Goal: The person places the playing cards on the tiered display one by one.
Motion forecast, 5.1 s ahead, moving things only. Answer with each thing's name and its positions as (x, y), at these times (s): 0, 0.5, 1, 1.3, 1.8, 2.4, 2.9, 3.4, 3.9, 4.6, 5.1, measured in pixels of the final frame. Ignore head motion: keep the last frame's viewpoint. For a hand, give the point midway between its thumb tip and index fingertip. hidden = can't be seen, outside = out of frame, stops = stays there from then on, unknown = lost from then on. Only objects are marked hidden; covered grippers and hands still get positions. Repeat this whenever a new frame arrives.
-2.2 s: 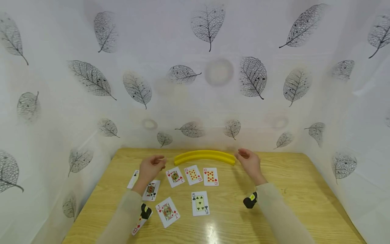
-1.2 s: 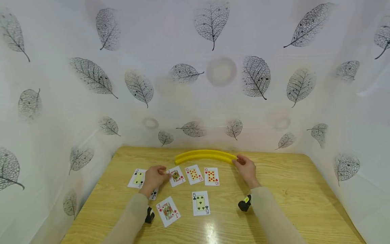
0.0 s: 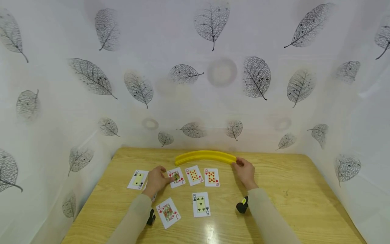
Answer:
jack of hearts playing card: (176, 178) (176, 177) (176, 177) (176, 177) (175, 177) (176, 177) (178, 175) (181, 166) (191, 160) (205, 154) (214, 152)
left hand: (169, 175) (169, 175) (169, 175) (170, 175) (169, 174) (170, 173) (172, 169) (177, 165) (186, 158) (200, 150) (209, 148)

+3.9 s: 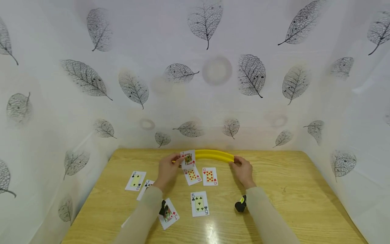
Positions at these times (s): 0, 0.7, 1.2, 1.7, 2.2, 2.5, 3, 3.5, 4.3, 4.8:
jack of hearts playing card: (188, 159) (202, 153) (211, 151) (216, 149) (223, 148) (225, 148) stops
left hand: (183, 158) (197, 150) (206, 148) (212, 147) (219, 147) stops

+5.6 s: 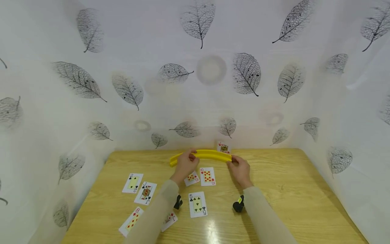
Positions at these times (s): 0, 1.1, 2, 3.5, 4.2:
left hand: (198, 156) (184, 172) (184, 175) (184, 173) (188, 168)

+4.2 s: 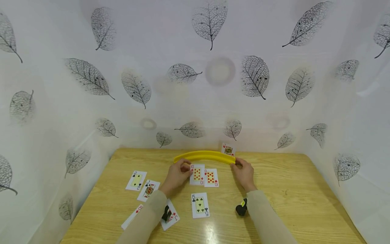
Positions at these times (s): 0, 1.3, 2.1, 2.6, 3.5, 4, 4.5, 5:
ten of diamonds playing card: (197, 175) (212, 160) (220, 157) (224, 155) stops
left hand: (192, 168) (208, 157) (215, 154) (218, 153) stops

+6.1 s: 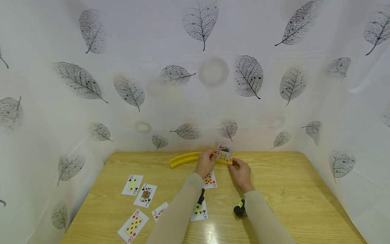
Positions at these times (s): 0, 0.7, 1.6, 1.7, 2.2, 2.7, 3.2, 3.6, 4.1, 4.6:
left hand: (218, 154) (212, 159) (202, 172) (202, 174) (204, 178) unknown

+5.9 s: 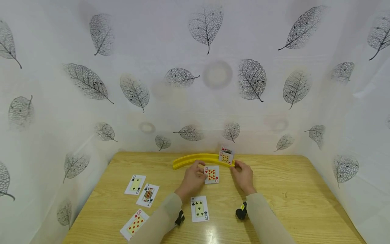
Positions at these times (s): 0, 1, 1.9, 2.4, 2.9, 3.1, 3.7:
ten of hearts playing card: (211, 174) (210, 158) (210, 152) stops
left hand: (206, 171) (205, 157) (205, 150) stops

